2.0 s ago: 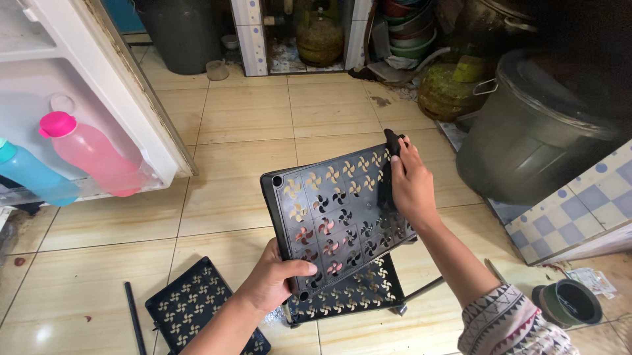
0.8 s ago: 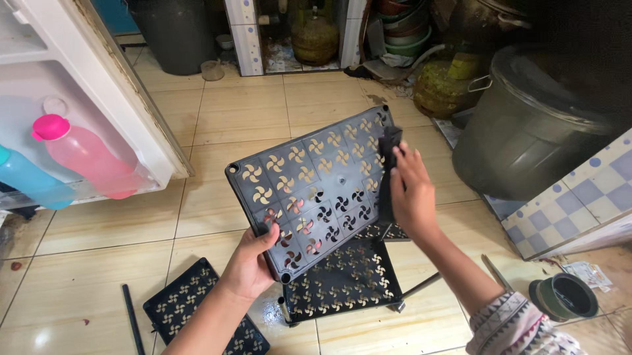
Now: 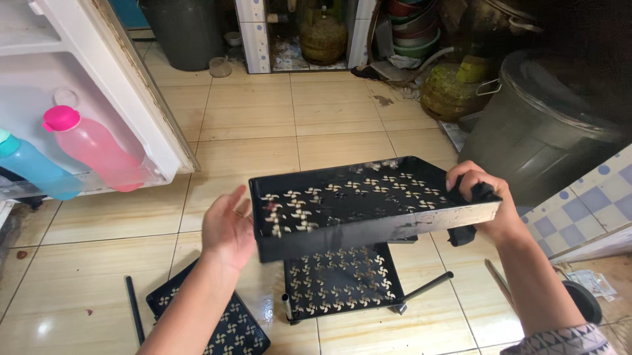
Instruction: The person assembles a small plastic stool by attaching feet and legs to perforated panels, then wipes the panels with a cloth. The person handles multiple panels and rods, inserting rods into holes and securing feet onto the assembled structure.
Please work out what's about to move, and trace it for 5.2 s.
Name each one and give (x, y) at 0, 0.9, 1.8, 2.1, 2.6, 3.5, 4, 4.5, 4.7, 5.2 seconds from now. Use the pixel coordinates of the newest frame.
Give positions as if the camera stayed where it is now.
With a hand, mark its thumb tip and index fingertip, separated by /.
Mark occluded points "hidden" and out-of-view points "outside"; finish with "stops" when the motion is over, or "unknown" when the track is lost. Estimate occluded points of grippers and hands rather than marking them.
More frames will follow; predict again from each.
black perforated plastic tray: (370, 205) (363, 217) (376, 231) (369, 224) (366, 226) (346, 223) (350, 210) (330, 199) (340, 198) (324, 202)
black wiping cloth: (468, 212) (329, 238) (336, 224) (368, 206) (349, 215) (397, 182) (300, 241) (359, 177) (287, 249) (391, 191)
left hand: (240, 194)/(252, 184) (286, 198)/(304, 180) (309, 217)/(309, 187) (303, 213)/(301, 183) (288, 215)/(296, 186) (276, 213)/(285, 182) (273, 211)/(281, 178) (247, 198)/(264, 176) (255, 202)/(265, 181) (235, 200)/(255, 185)
right hand: (445, 212)/(467, 204) (342, 248)/(338, 215) (351, 197)/(351, 191) (379, 172)/(381, 167) (369, 198)/(361, 185) (405, 177)/(407, 169) (314, 273)/(300, 241) (363, 211)/(362, 185) (314, 267)/(293, 243) (429, 180)/(421, 166)

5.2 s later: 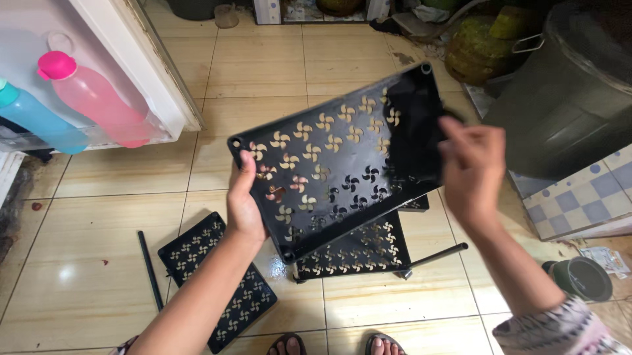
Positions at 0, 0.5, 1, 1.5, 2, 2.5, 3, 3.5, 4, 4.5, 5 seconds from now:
black perforated plastic tray: (338, 160) (322, 148) (353, 168) (382, 190) (383, 192) (384, 194) (385, 197) stops
black wiping cloth: (420, 143) (489, 239) (405, 301) stops
left hand: (243, 153)/(265, 138) (215, 150)/(243, 140) (231, 148)/(271, 149) (278, 160)/(302, 176) (276, 230)/(297, 249) (284, 231)/(306, 244) (302, 236)/(310, 247) (310, 240)/(310, 246) (286, 163)/(298, 170) (298, 159)/(313, 171) (296, 157)/(312, 171)
right hand: (453, 142)/(446, 126) (502, 226)/(497, 219) (510, 203)/(506, 194) (426, 224)/(407, 216) (412, 229)/(402, 228) (413, 228)/(399, 228) (412, 233)/(404, 232) (413, 234)/(405, 232) (412, 236)/(403, 237) stops

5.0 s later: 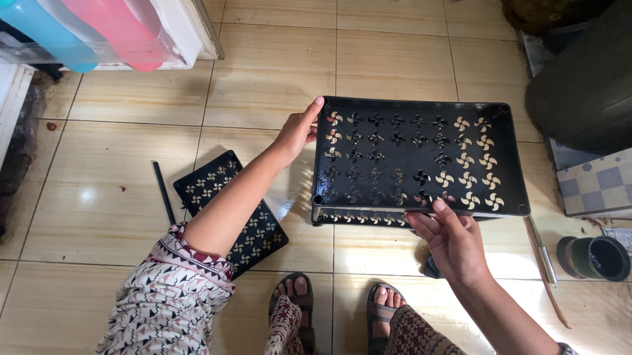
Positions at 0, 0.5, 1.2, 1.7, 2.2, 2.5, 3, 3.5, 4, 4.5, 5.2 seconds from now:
black perforated plastic tray: (419, 158) (415, 161) (412, 161) (408, 165) (404, 166) (402, 166) (400, 168) (402, 164) (396, 165) (395, 167) (385, 173)
left hand: (319, 99)/(334, 117) (321, 101)/(334, 117) (323, 101)/(325, 117) (450, 96)/(449, 96) (487, 117)/(471, 121) (485, 119)/(473, 120) (475, 121)/(465, 124) (479, 120)/(490, 102) (488, 222)/(519, 204) (490, 229)/(509, 215) (488, 121)/(463, 124)
right hand: (440, 203)/(428, 203) (438, 206)/(424, 212) (474, 254)/(452, 249) (481, 143)/(474, 131) (469, 146)/(468, 138) (470, 145)/(468, 138) (467, 145)/(466, 137) (482, 173)/(476, 148) (482, 231)/(465, 225) (511, 223)/(475, 219) (482, 215)/(456, 227)

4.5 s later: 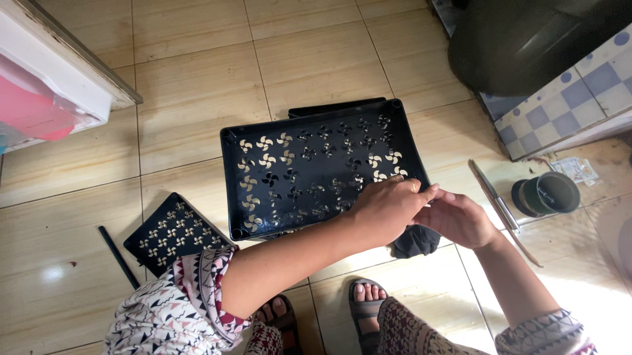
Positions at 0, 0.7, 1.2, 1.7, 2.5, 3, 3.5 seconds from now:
black perforated panel with side hooks: (178, 239) (178, 239) (178, 239) (178, 239) (178, 239) (190, 247) (188, 257)
left hand: (421, 205)/(435, 187) (403, 100)/(387, 106) (399, 111)/(377, 120) (391, 90)/(369, 94) (172, 204)/(180, 201) (246, 297)/(219, 279) (241, 305)/(232, 299)
right hand: (443, 193)/(412, 197) (417, 192)/(399, 208) (411, 192)/(399, 211) (433, 184)/(400, 205) (377, 158)/(371, 160) (409, 211)/(411, 205) (398, 184)/(400, 177)

